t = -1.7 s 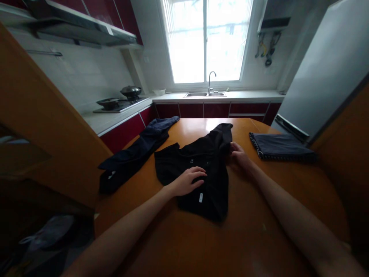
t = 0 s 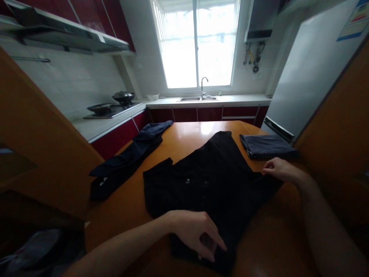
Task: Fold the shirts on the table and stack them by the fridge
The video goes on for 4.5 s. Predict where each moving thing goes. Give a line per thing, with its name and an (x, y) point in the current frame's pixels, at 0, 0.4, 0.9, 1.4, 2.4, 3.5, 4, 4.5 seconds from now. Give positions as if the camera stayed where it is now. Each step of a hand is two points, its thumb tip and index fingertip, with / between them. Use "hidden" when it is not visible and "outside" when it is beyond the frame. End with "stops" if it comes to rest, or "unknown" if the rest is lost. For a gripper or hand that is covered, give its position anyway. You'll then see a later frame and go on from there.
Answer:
left hand: (215, 257)/(230, 251) (193, 155)/(192, 153) (211, 167)/(215, 168) (217, 154)/(215, 158) unknown
right hand: (262, 171)/(262, 171) (220, 154)/(218, 156) (215, 153)/(216, 149) (224, 144)/(221, 149) (223, 149)/(219, 150) (221, 151)/(218, 150) (218, 153)/(217, 149) (256, 181)/(252, 174)

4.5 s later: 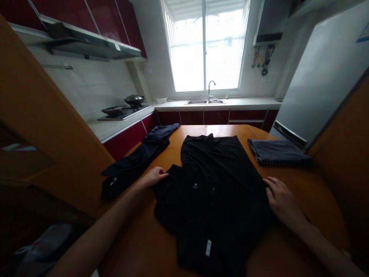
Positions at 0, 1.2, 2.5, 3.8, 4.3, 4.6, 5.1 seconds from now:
black polo shirt: (214, 188) (218, 197) (212, 190) (212, 185) stops
left hand: (169, 174)/(164, 176) (153, 211)/(158, 199) (185, 137)/(183, 133) (197, 145)/(195, 139) (190, 152)/(187, 147) (204, 165)/(204, 157) (209, 178)/(208, 167)
right hand: (266, 189)/(261, 181) (293, 195)/(294, 197) (232, 131)/(234, 129) (220, 140)/(220, 135) (227, 148)/(228, 143) (211, 162)/(210, 155) (218, 171)/(217, 162)

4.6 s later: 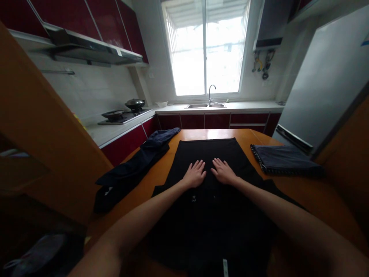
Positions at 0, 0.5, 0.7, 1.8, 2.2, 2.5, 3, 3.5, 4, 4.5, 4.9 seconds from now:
black polo shirt: (212, 192) (215, 193) (214, 190) (215, 207) (215, 207) (212, 201) (212, 203) (214, 204) (213, 203) (212, 200) (212, 200)
left hand: (206, 173)/(205, 164) (211, 187)/(209, 175) (201, 189)/(201, 177) outside (216, 203)/(216, 186) (195, 170)/(192, 161) (203, 151)/(201, 146) (211, 150)/(211, 145) (202, 154)/(202, 148) (199, 168)/(197, 159) (203, 197)/(202, 181)
right hand: (213, 169)/(212, 162) (220, 180)/(219, 169) (231, 184)/(230, 172) outside (217, 201)/(214, 185) (229, 172)/(231, 163) (228, 149)/(231, 145) (212, 148)/(212, 144) (217, 151)/(218, 145) (226, 169)/(225, 161) (234, 193)/(236, 180)

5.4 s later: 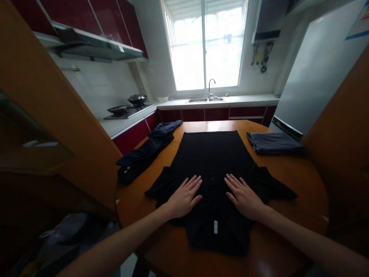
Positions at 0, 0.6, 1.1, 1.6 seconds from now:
left hand: (203, 197)/(205, 181) (199, 253)/(211, 233) (226, 250)/(234, 248) (222, 257)/(231, 252)
right hand: (226, 192)/(222, 179) (268, 201)/(261, 199) (259, 216)/(251, 212) (254, 230)/(248, 232)

